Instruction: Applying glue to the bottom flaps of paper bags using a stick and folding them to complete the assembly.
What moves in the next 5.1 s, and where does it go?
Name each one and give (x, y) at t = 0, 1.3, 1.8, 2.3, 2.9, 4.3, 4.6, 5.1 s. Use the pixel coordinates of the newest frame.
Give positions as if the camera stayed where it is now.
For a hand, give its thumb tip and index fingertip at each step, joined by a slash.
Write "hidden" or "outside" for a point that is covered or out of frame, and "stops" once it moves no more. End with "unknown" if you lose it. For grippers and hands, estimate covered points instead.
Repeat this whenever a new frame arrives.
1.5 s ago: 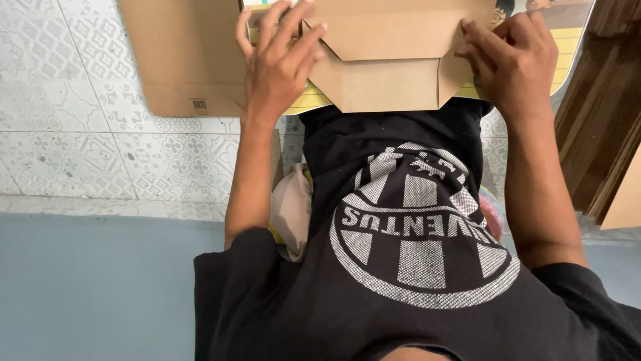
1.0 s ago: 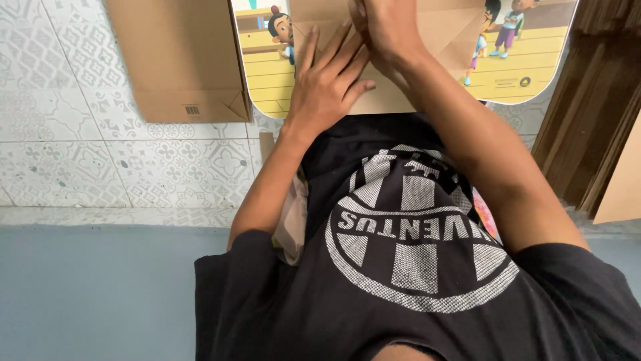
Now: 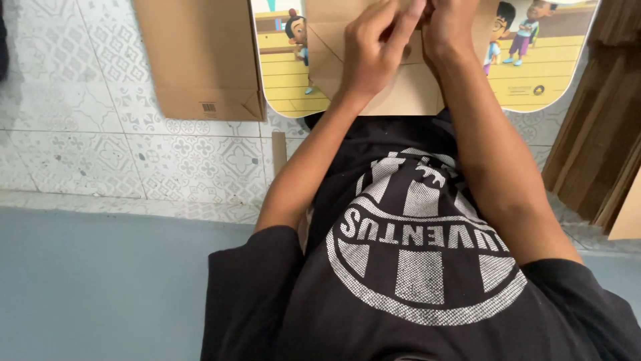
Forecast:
brown paper bag: (401, 22) (401, 16) (328, 4) (331, 6) (324, 8) (334, 38) stops
wooden glue stick with blue tip: hidden hidden hidden hidden hidden (451, 99) (493, 49) (448, 98)
left hand: (416, 17)/(404, 36) (358, 90)/(360, 54) (369, 97)/(356, 57) (392, 95)/(375, 56) (394, 93)/(377, 58) (383, 95)/(373, 56) stops
right hand: outside/(426, 15) outside/(626, 39) outside/(636, 20) outside/(620, 21) outside (473, 108)/(465, 108) (517, 62)/(510, 61) (480, 106)/(465, 114)

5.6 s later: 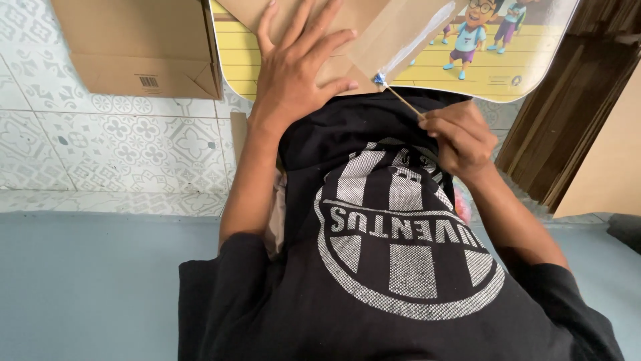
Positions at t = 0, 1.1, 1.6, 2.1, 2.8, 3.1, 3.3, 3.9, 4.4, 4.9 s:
brown paper bag: (311, 8) (312, 5) outside outside outside outside (310, 2) outside outside outside
wooden glue stick with blue tip: (414, 109) (425, 108) (431, 89) (458, 72) (471, 58) (433, 98) (435, 93) (452, 84) (623, 2) outside
left hand: (360, 82)/(354, 35) (362, 83)/(355, 33) (360, 84)/(355, 35) (360, 84)/(357, 35) (358, 86)/(355, 36) (358, 86)/(354, 37) (361, 86)/(355, 39) (352, 91)/(351, 41) (368, 47)/(379, 21) (398, 51)/(418, 19)
right hand: (438, 119)/(430, 122) (452, 116)/(440, 121) (459, 98)/(445, 101) (486, 79)/(472, 87) (491, 74)/(481, 72) (451, 107)/(439, 114) (466, 101)/(450, 106) (472, 99)/(461, 103) (640, 5)/outside outside

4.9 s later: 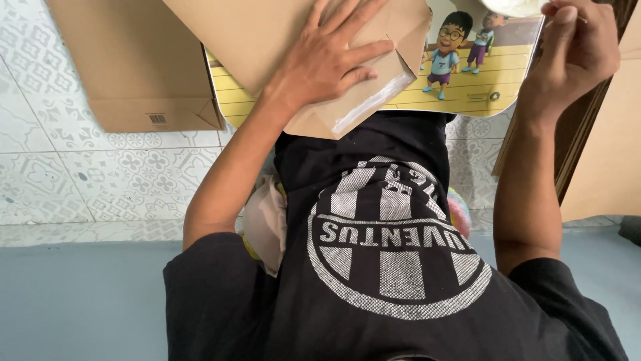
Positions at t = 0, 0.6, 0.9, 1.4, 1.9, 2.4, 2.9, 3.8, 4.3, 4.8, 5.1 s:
brown paper bag: (285, 18) (283, 20) (285, 22) (286, 27) stops
wooden glue stick with blue tip: (556, 8) (572, 1) (580, 0) (466, 69) (461, 66) (463, 67) (454, 68) (454, 61) (454, 69) (448, 74) (454, 59)
left hand: (377, 72)/(392, 43) (369, 65)/(393, 59) (374, 69)/(393, 59) (370, 71)/(389, 39) stops
right hand: (566, 9)/(551, 0) (589, 11)/outside (602, 17)/outside (510, 65)/(499, 68) (487, 61)/(482, 70) (483, 62)/(476, 69) (444, 65)/(456, 66) (473, 62)/(472, 59) (473, 65)/(472, 63) (463, 66)/(459, 66) (466, 58)/(462, 58)

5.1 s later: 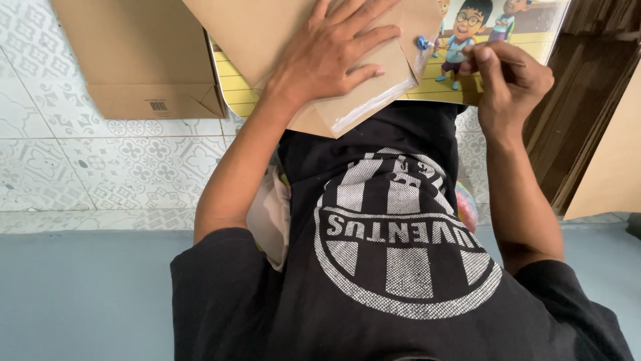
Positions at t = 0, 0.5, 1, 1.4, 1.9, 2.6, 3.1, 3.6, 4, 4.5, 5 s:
brown paper bag: (294, 16) (294, 14) (288, 7) (273, 9) (274, 13) (264, 24) (250, 31) stops
wooden glue stick with blue tip: (467, 50) (459, 48) (476, 63) (571, 2) (489, 62) (402, 126) (403, 106) (406, 101) (405, 99) (397, 94) (401, 98)
left hand: (383, 67)/(400, 29) (382, 68)/(400, 28) (383, 59)/(395, 18) (387, 27)/outside (340, 111)/(348, 89) (346, 90)/(347, 66) (343, 77)/(345, 52) (343, 77)/(343, 52) (330, 68)/(333, 46) (332, 65)/(336, 52) (331, 66)/(336, 54)
right hand: (480, 49)/(476, 49) (471, 47)/(467, 48) (501, 63)/(498, 61) outside (625, 1)/outside (404, 139)/(409, 135) (404, 119)/(404, 114) (407, 115)/(406, 115) (409, 111)/(407, 111) (403, 103)/(400, 105) (408, 108)/(404, 111)

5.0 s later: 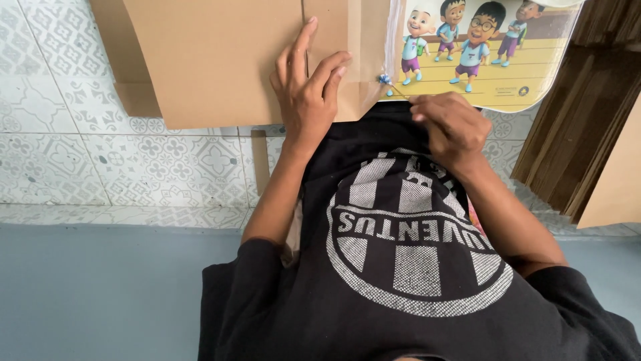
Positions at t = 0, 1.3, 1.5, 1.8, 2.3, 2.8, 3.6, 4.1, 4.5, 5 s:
brown paper bag: (262, 30) (261, 25) (264, 26) (260, 23) (269, 24) (275, 14) (387, 4) (380, 12) (382, 18) (381, 19)
wooden glue stick with blue tip: (412, 101) (417, 107) (397, 130) (421, 105) (437, 63) (486, 12) outside (627, 0) stops
left hand: (342, 69)/(348, 57) (343, 69)/(344, 53) (341, 72)/(342, 45) (357, 69)/(344, 33) (360, 68)/(346, 35) (350, 66)/(349, 33) (366, 61)/(400, 48) (362, 100)/(392, 45) (323, 141)/(333, 62) (319, 121)/(327, 60)
right hand: (418, 111)/(415, 114) (414, 115)/(416, 116) (398, 133)/(400, 132) (418, 112)/(419, 113) (433, 64)/(433, 66) (488, 16)/(489, 18) outside (496, 70)/(531, 7) (447, 123)/(449, 47) (433, 116)/(441, 40)

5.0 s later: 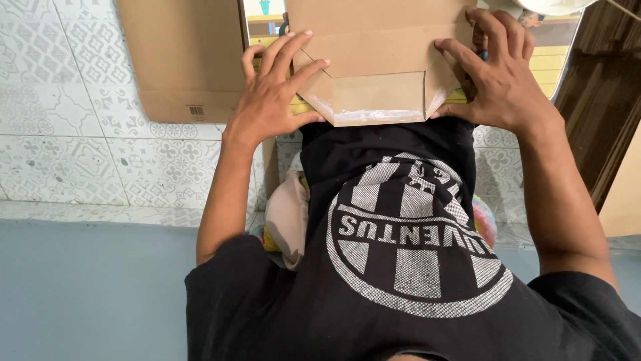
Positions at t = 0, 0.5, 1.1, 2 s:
brown paper bag: (381, 25) (379, 15) (385, 6) (380, 2)
left hand: (321, 122)/(328, 63) (322, 76)/(321, 55) (325, 64)/(322, 43) (319, 68)/(332, 44)
right hand: (432, 118)/(439, 44) (431, 76)/(442, 38) (316, 54)/(326, 81) (408, 33)/(423, 64)

